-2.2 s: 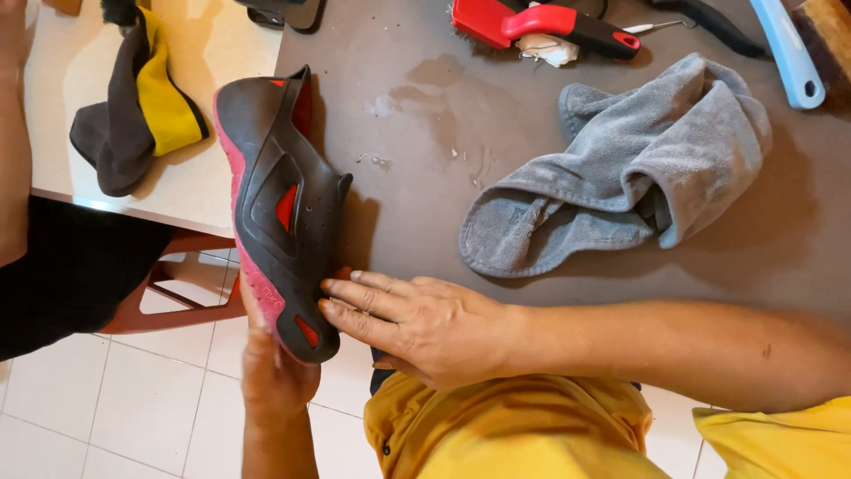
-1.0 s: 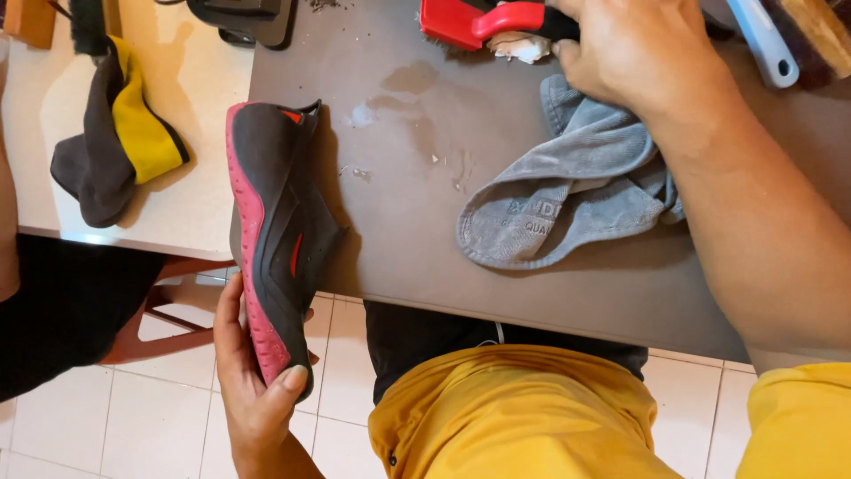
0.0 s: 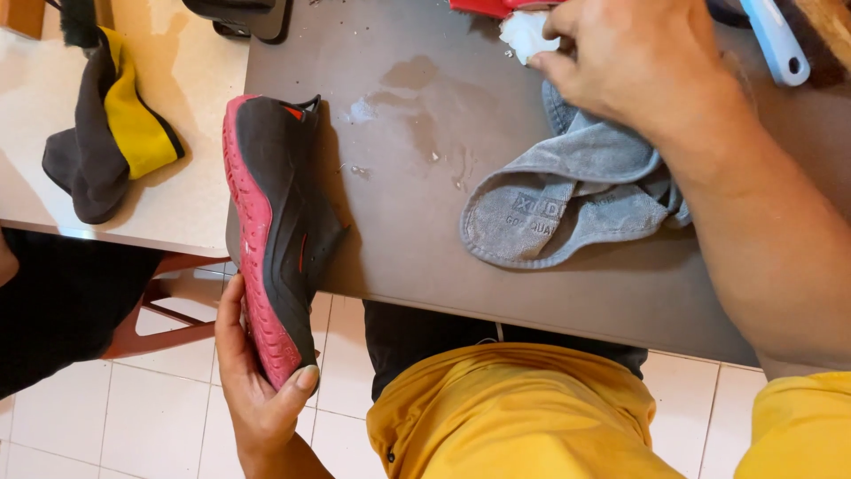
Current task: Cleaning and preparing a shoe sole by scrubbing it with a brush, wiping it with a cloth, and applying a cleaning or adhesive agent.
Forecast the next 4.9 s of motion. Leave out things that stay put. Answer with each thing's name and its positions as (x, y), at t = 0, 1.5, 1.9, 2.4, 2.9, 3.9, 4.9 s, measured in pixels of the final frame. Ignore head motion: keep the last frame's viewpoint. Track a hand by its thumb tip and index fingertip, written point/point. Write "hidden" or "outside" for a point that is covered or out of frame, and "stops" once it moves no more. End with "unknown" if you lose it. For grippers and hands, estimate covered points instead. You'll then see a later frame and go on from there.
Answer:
black shoe with red sole: (273, 237) (265, 235) (267, 237) (263, 241) (261, 239) (257, 245) (258, 236)
folded white wipe: (528, 36) (482, 186) (412, 123) (441, 23) (404, 63) (324, 32) (367, 170)
gray towel: (589, 186) (652, 136) (606, 198) stops
right hand: (527, 66)/(555, 37) (529, 182)/(506, 180) (444, 119)/(437, 124) (505, 31)/(471, 21) (438, 72)/(428, 76) (395, 43)/(341, 35) (383, 168)/(361, 161)

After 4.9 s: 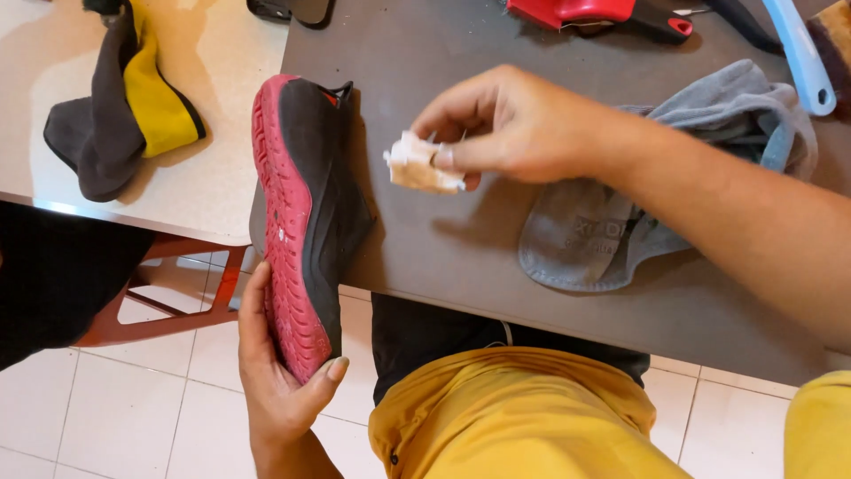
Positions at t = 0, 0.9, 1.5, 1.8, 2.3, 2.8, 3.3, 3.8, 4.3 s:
black shoe with red sole: (300, 224) (303, 222) (302, 225) (309, 222) (327, 229) (392, 251) (390, 267) (370, 253) (331, 210)
folded white wipe: (424, 164) (366, 109) (406, 46) (449, 211) (556, 77) (577, 75) stops
left hand: (342, 364)/(263, 267) (346, 363)/(264, 268) (349, 364)/(265, 269) (356, 363)/(272, 266) (369, 374)/(281, 275) (376, 396)/(341, 268) (217, 446)/(158, 283) (266, 391)/(225, 234) (229, 364)/(203, 240)
right hand: (433, 163)/(408, 155) (402, 115)/(395, 120) (448, 74)/(434, 88) (477, 197)/(456, 206) (581, 88)/(566, 75) (601, 199)/(590, 131) (484, 189)/(461, 140) (482, 210)/(460, 133) (481, 201)/(464, 106)

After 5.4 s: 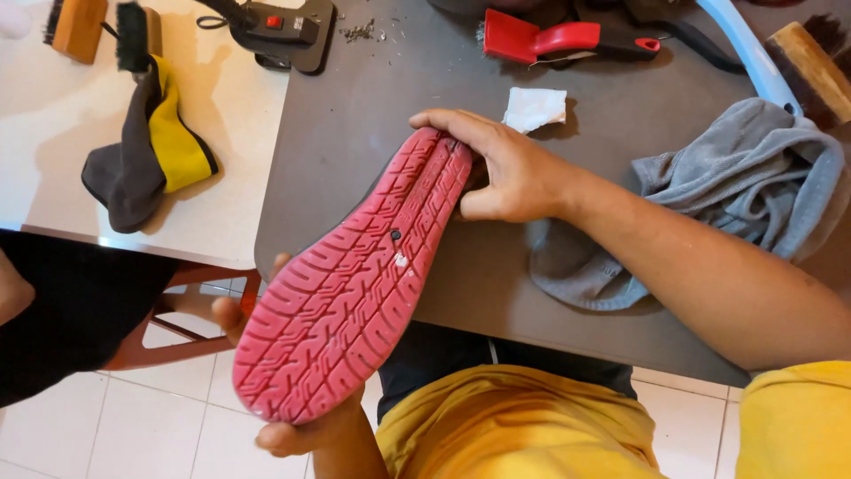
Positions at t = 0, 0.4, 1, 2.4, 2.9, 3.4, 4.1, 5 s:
black shoe with red sole: (362, 275) (370, 287) (355, 264) (376, 268) (385, 281) (379, 274) (388, 273) (391, 272)
white foam pump bottle: hidden hidden hidden hidden hidden (609, 166) (514, 173) (497, 203)
left hand: outside/(196, 343) (327, 456)/(229, 351) (275, 407)/(246, 321) (268, 348)/(279, 342) (229, 455)/(303, 359) (229, 456)/(297, 357) (240, 446)/(305, 352) (244, 447)/(313, 354)
right hand: (460, 203)/(416, 125) (459, 205)/(407, 135) (470, 201)/(417, 104) (667, 106)/(691, 54) unknown

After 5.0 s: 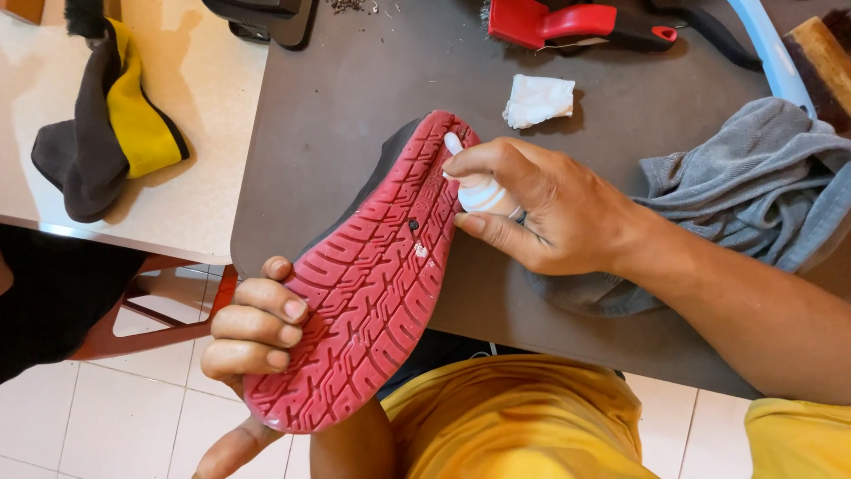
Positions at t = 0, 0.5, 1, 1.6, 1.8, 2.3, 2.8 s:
white foam pump bottle: (489, 197) (490, 197) (490, 189) (490, 185) (487, 191) (488, 199) (622, 120)
right hand: (466, 226)/(451, 173) (467, 240)/(460, 159) (468, 241)/(448, 142) (468, 235)/(442, 144) (466, 229)/(442, 158) (467, 241)/(445, 163) (580, 168)/(596, 49)

